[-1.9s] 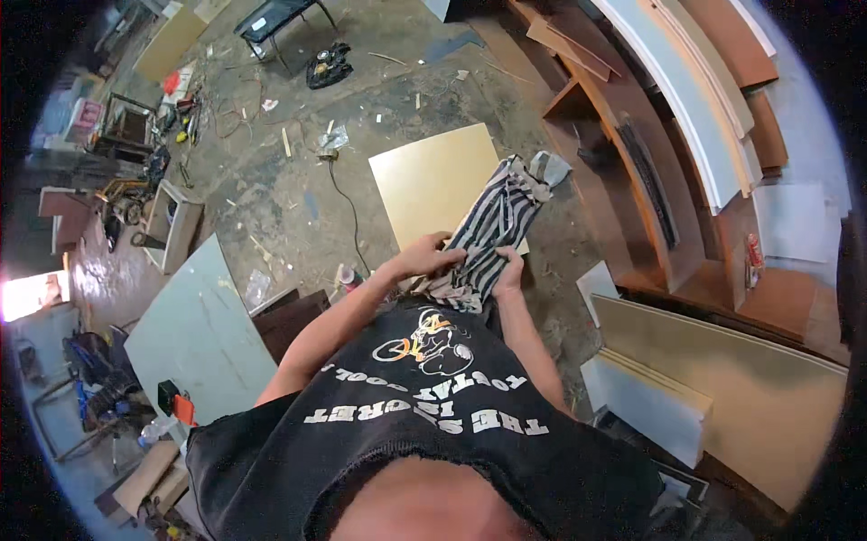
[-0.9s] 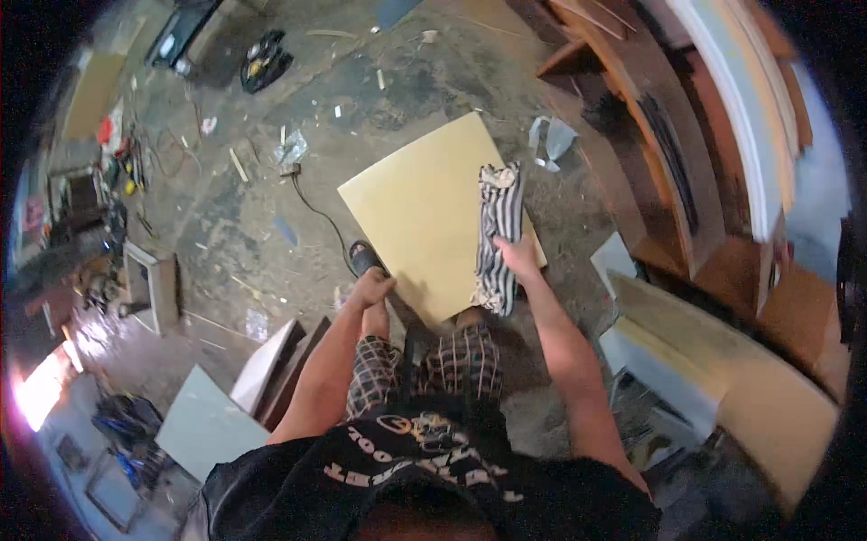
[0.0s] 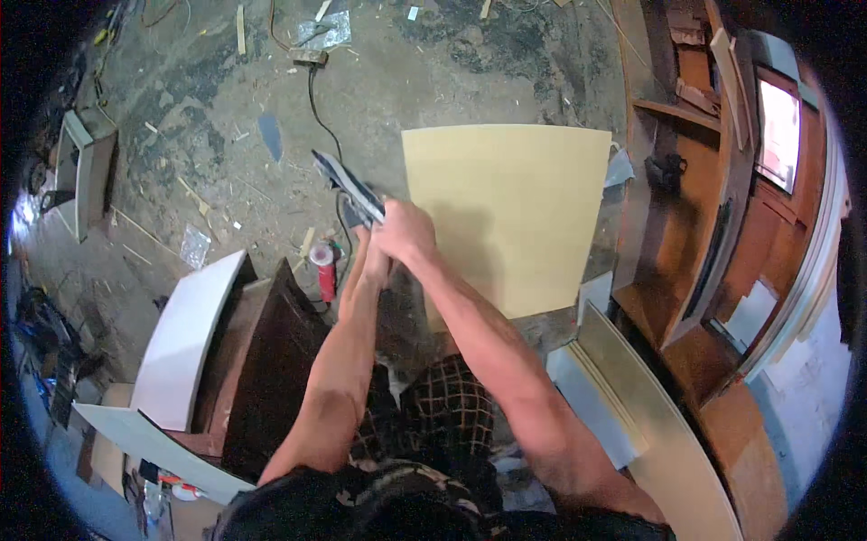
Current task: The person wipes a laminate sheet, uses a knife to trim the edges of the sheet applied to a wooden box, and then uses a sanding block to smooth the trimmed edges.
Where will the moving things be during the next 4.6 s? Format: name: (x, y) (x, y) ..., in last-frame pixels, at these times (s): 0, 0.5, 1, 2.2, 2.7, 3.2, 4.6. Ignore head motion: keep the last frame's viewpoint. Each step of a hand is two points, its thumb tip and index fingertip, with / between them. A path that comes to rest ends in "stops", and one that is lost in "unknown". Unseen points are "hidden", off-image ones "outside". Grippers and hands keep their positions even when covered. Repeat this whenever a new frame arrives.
black and white striped cloth: (352, 191) (497, 200) (457, 351) (595, 133) (575, 197) (553, 315) (538, 378)
left hand: (375, 215)/(399, 215) (382, 180)/(422, 189) (402, 186)/(410, 185) (470, 205)/(460, 167) (478, 200)/(472, 162) (463, 189)/(456, 151) (441, 161)/(436, 120)
right hand: (385, 221)/(396, 215) (505, 217)/(499, 192) (463, 357)/(459, 339) (597, 148)/(597, 121) (585, 212)/(570, 183) (549, 324)/(544, 306) (542, 371)/(547, 358)

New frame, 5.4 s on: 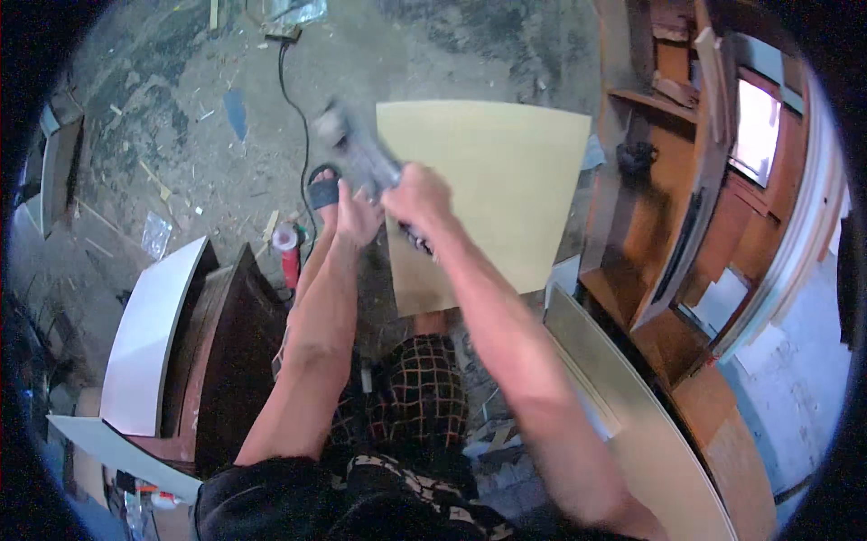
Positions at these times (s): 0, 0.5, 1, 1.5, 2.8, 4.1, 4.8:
black and white striped cloth: (374, 169) (469, 220) (478, 387) (498, 423) (235, 507) (243, 504) (243, 504)
long knife with red handle: hidden hidden hidden hidden (320, 501) (362, 479) (513, 457)
left hand: (352, 180)/(388, 180) (361, 148)/(397, 154) (387, 171)/(358, 151) (463, 418)/(470, 375) (280, 503)/(267, 495) (372, 475)/(364, 471) (512, 469)/(508, 465)
right hand: (406, 194)/(414, 189) (480, 231)/(472, 205) (474, 391)/(479, 380) (482, 428)/(492, 414) (372, 455)/(370, 445) (449, 420)/(450, 408) (501, 460)/(491, 448)

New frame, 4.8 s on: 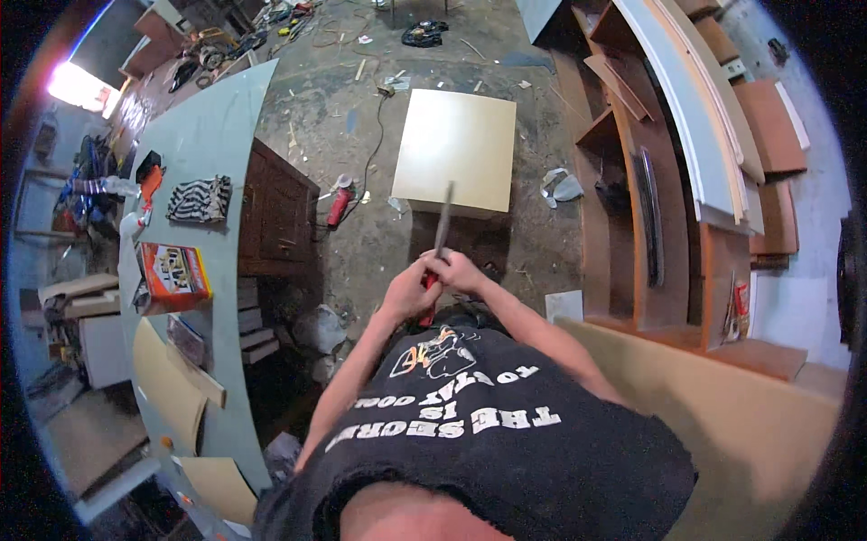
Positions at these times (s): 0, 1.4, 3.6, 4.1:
long knife with red handle: (439, 246) (473, 227) (353, 145) (433, 50)
left hand: (440, 283)/(434, 265) (312, 238)/(315, 244) (426, 46)/(428, 46) (474, 29)/(472, 31)
right hand: (427, 260)/(422, 260) (471, 229)/(475, 229) (361, 150)/(356, 144) (427, 48)/(424, 55)

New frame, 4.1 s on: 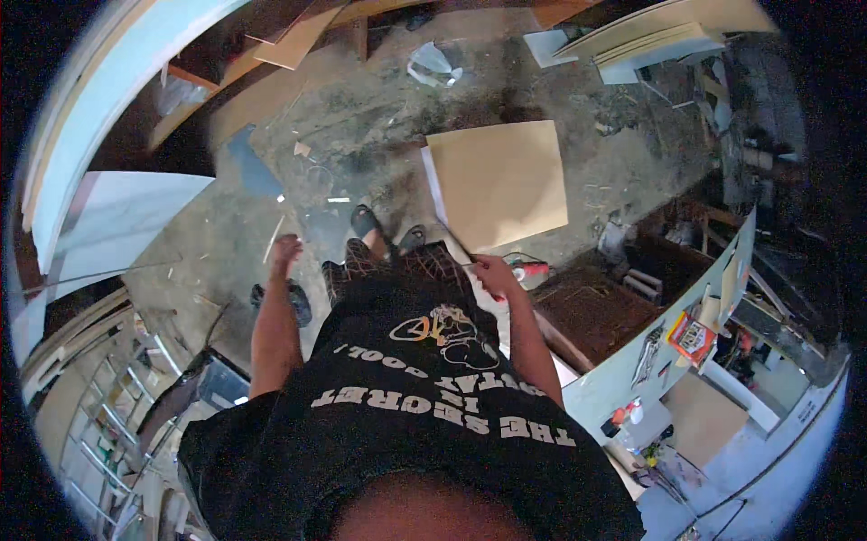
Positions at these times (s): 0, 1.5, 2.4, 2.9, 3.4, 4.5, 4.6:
long knife with red handle: (470, 258) hidden (423, 192) (409, 170) (566, 153) (564, 174) (564, 176)
left hand: (295, 237)/(297, 239) (447, 62)/(452, 57) (497, 69)/(492, 69) (511, 107)/(513, 107) (537, 78)/(531, 76) (542, 162)/(535, 158) (546, 163)/(539, 158)
right hand: (471, 267)/(470, 265) (401, 274)/(395, 277) (411, 189)/(407, 193) (374, 179)/(373, 186) (567, 147)/(563, 157) (570, 185)/(571, 187) (570, 185)/(570, 186)

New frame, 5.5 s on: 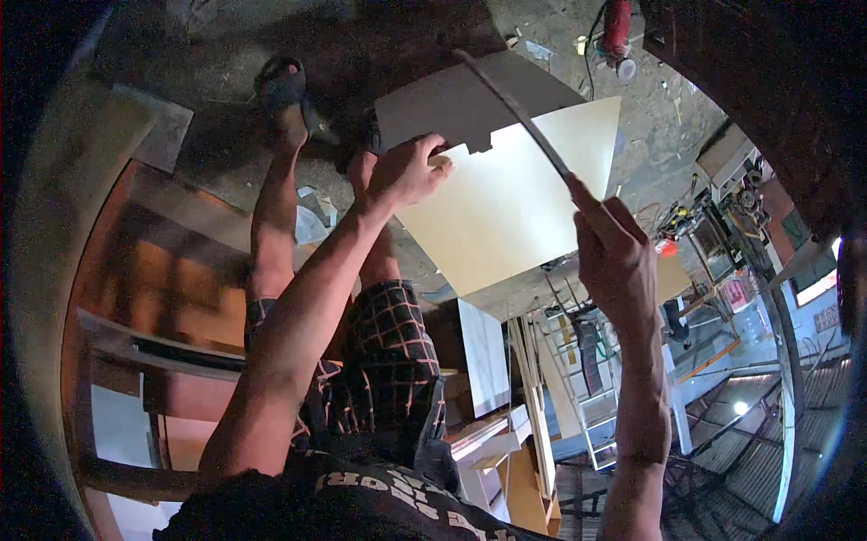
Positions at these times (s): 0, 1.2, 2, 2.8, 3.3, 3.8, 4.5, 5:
long knife with red handle: (536, 135) (539, 167) (525, 184) (480, 180) (485, 188) (503, 242) (478, 226) (459, 224)
left hand: (450, 162)/(440, 148) (460, 138)/(458, 133) (499, 110)/(499, 98) (487, 122)/(486, 108) (500, 117)/(498, 111) (530, 154)/(532, 148) (507, 154)/(509, 149) (497, 150)/(501, 144)
right hand: (581, 220)/(567, 185) (594, 200)/(569, 175) (551, 245)/(546, 211) (466, 252)/(500, 212) (463, 265)/(500, 228) (477, 323)/(505, 295) (439, 292)/(478, 263) (416, 280)/(457, 255)

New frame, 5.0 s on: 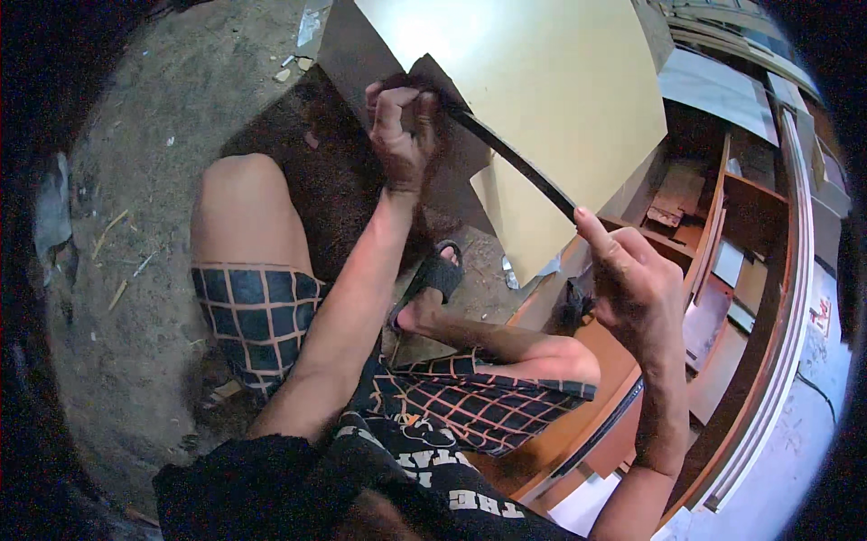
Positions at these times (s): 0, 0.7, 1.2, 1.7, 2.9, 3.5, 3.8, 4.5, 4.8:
long knife with red handle: (534, 176) (504, 182) (507, 205) (535, 216) (539, 235) (518, 245) (521, 297) (517, 294) (507, 285)
left hand: (421, 95)/(411, 91) (409, 111)/(403, 111) (425, 124)/(414, 121) (442, 120)/(431, 117) (449, 141)/(438, 128) (440, 175)/(436, 165) (478, 193)/(464, 181) (487, 156)/(461, 160) (462, 105)/(429, 124)
right hand: (598, 265)/(577, 208) (582, 275)/(557, 228) (568, 290)/(553, 248) (588, 299)/(581, 259) (583, 311)/(579, 278) (562, 321)/(554, 295) (553, 337)/(547, 316) (549, 333)/(549, 314) (548, 341)/(549, 314)

